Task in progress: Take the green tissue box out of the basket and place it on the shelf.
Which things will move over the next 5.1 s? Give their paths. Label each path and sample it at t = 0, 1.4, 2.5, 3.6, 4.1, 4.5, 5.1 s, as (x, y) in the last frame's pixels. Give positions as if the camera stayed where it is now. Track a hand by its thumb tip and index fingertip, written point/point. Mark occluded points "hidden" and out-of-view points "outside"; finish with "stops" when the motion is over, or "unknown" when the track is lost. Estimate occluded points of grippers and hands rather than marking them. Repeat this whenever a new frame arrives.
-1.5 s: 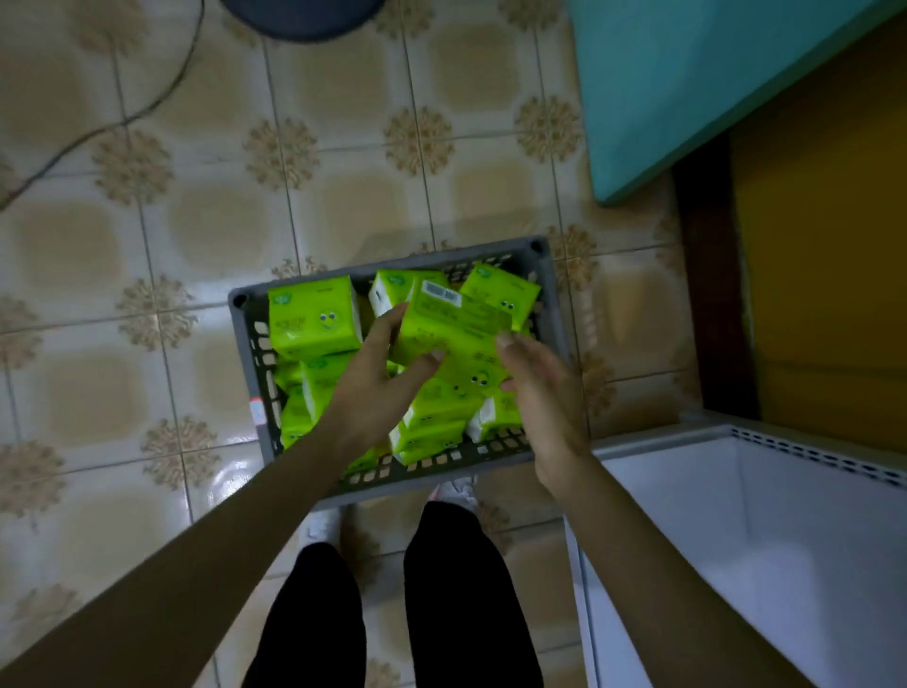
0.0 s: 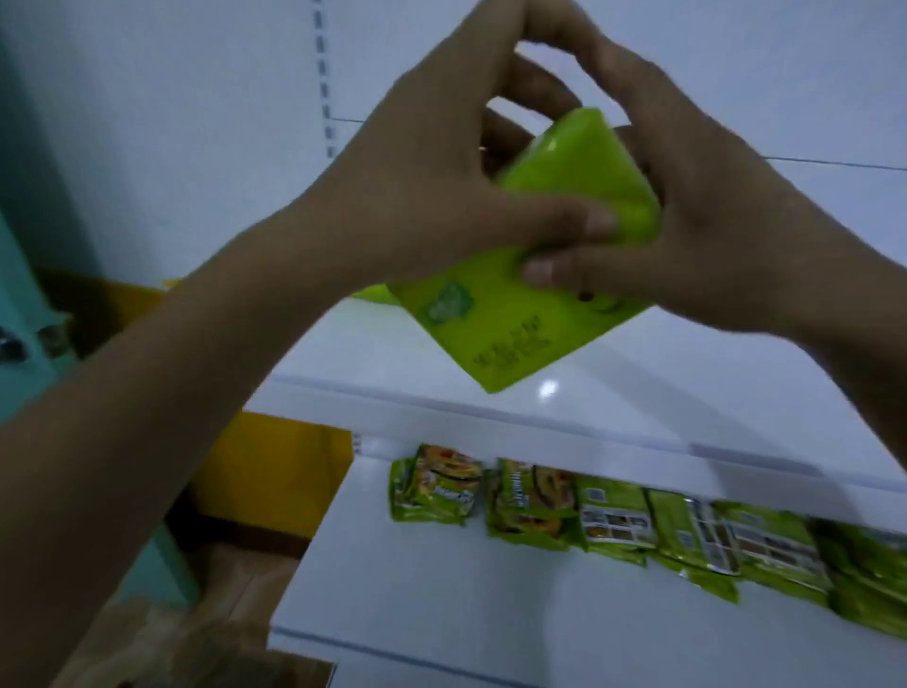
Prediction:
green tissue pack: (531, 262) (609, 302) stops
green tissue pack: outside outside outside outside outside (240, 282) (262, 284)
left hand: (616, 214)/(586, 57) (418, 347)/(395, 268) outside outside outside (193, 313)/(203, 264) (157, 322)/(157, 286)
right hand: (508, 279)/(553, 41) (421, 290)/(485, 208) outside outside outside (233, 312)/(266, 212) (187, 291)/(234, 233)

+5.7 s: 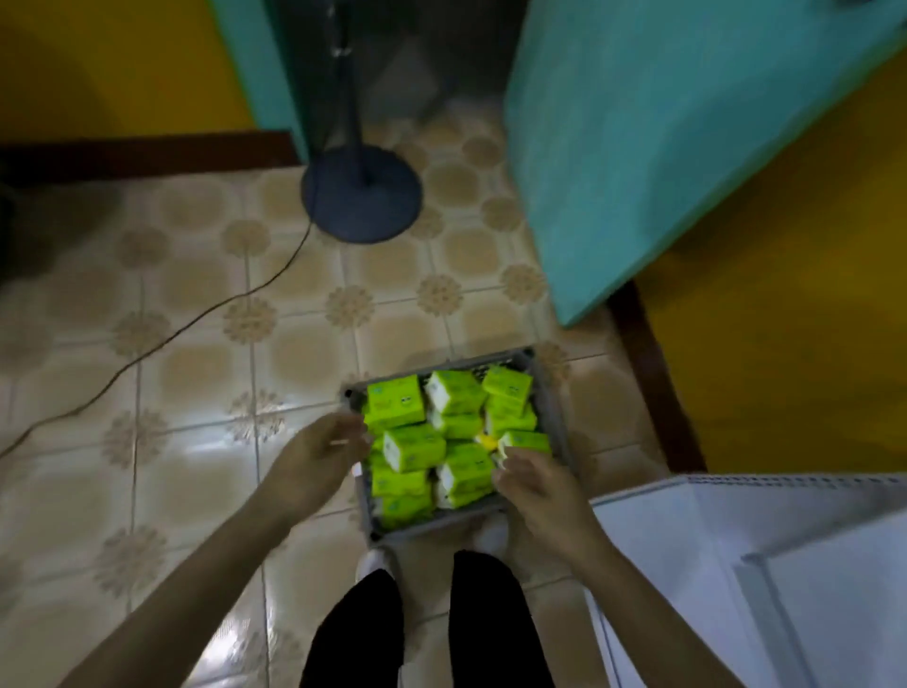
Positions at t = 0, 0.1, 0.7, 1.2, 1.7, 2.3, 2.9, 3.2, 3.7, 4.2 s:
green tissue pack: (414, 447) (414, 447) (417, 442) (473, 307) hidden hidden hidden hidden hidden hidden
left hand: (368, 436)/(374, 423) (365, 466)/(364, 457) (413, 437)/(395, 434) (410, 339)/(390, 270) unknown
right hand: (491, 479)/(499, 456) (468, 479)/(471, 470) (435, 429)/(435, 441) (529, 358)/(558, 315) unknown

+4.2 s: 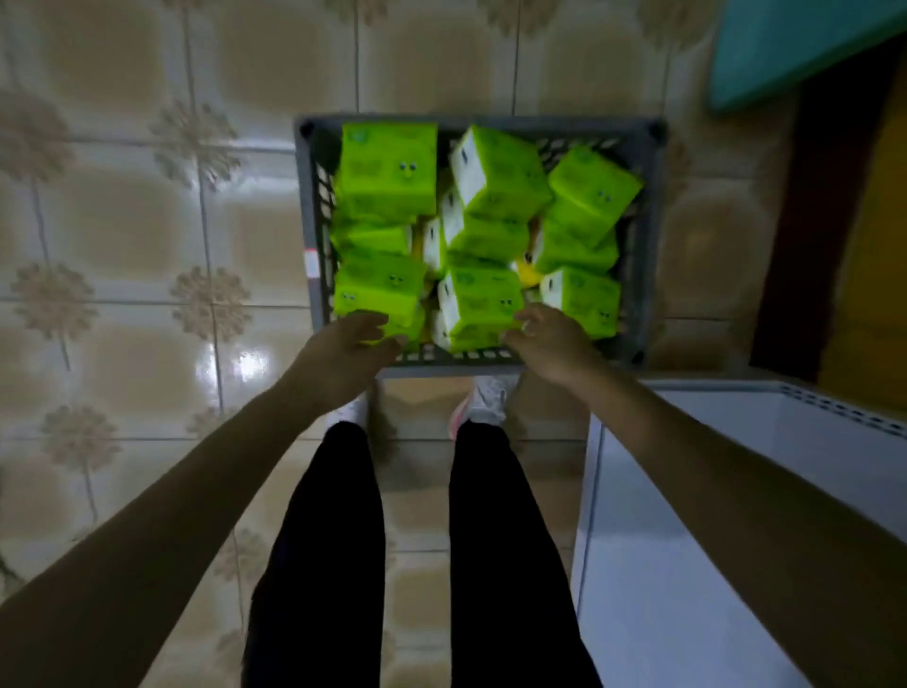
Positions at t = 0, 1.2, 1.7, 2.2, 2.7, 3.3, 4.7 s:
green tissue pack: (388, 167) hidden hidden hidden hidden hidden (331, 102)

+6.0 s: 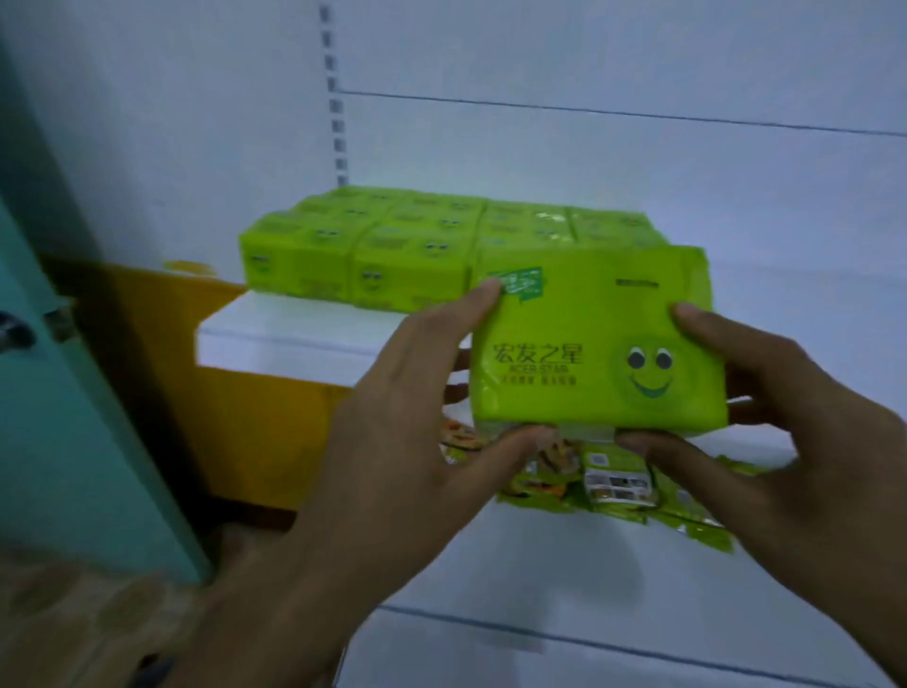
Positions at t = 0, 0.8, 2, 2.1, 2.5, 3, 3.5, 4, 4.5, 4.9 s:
green tissue pack: (595, 343) (681, 281) hidden hidden hidden hidden hidden hidden hidden hidden
green tissue pack: outside outside outside outside outside outside outside (77, 140) (354, 129) (360, 179)
left hand: (563, 433)/(509, 272) (614, 299)/(577, 247) outside outside outside outside outside (26, 105)/(72, 109) (332, 105)/(350, 115) (346, 152)/(360, 171)
right hand: (625, 437)/(667, 294) (663, 316)/(662, 268) outside outside outside outside outside (72, 66)/(95, 96) (362, 73)/(355, 125) (366, 156)/(394, 186)

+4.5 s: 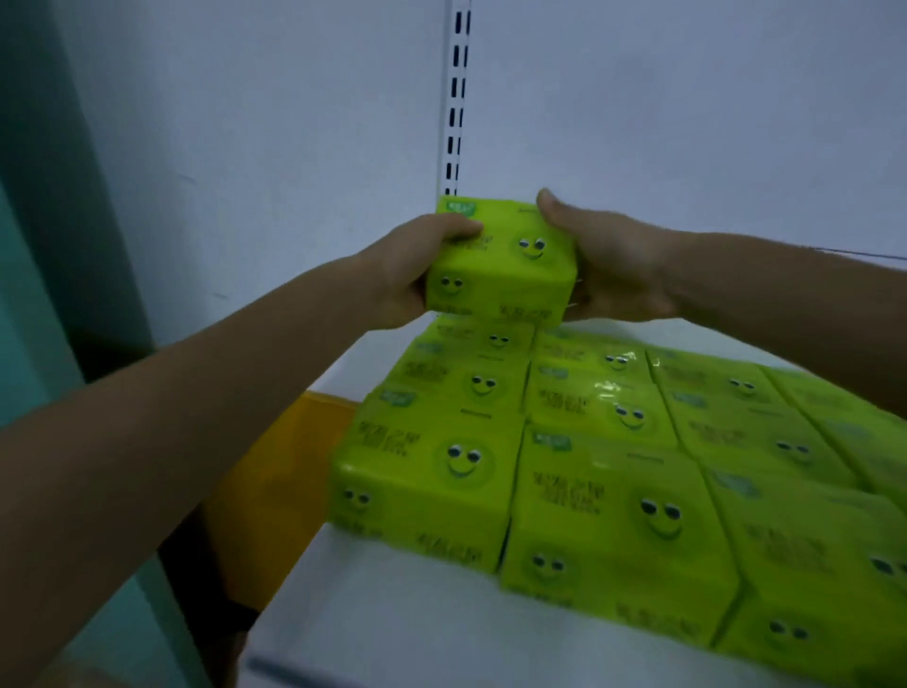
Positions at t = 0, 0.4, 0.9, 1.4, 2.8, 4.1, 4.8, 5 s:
green tissue pack: (502, 261) (485, 308) (473, 314) stops
green tissue pack: outside outside outside outside outside (638, 213) (603, 329) (603, 328)
left hand: (479, 231)/(495, 239) (473, 277)/(484, 297) (158, 331)/(186, 325) outside outside (604, 133)/(529, 106) (607, 328)/(562, 268) (605, 330)/(566, 270)
right hand: (533, 195)/(503, 254) (504, 287)/(531, 322) (195, 317)/(300, 308) outside outside (712, 95)/(724, 83) (616, 310)/(634, 319) (619, 309)/(642, 319)

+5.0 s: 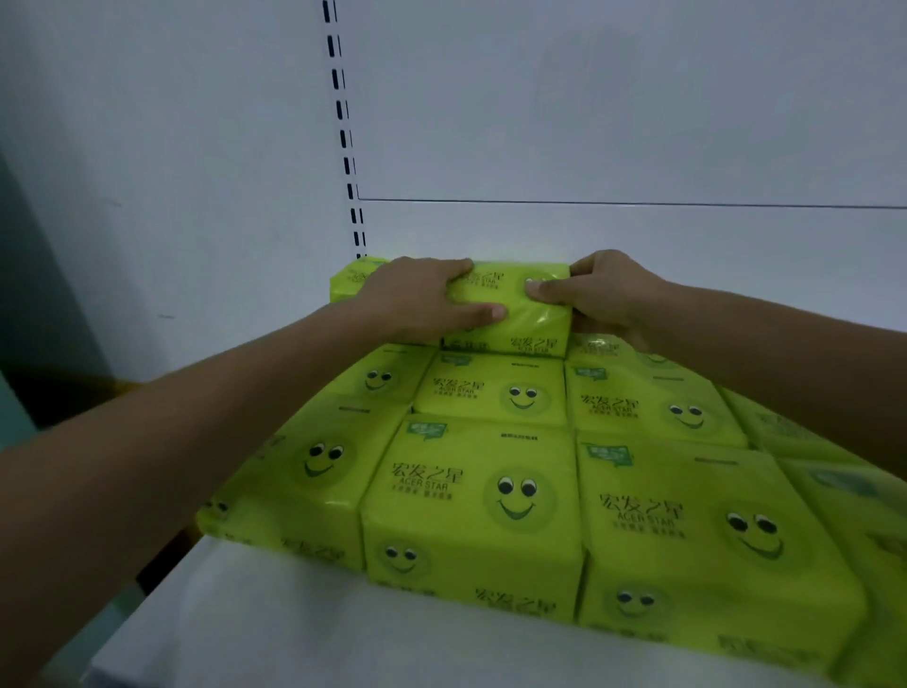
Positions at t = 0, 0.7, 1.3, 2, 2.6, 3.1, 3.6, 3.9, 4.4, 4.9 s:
green tissue pack: outside outside outside outside outside outside hidden outside (736, 249) (650, 315)
left hand: (504, 307)/(472, 252) outside outside outside outside unknown
right hand: (517, 285)/(546, 293) outside outside outside outside outside unknown

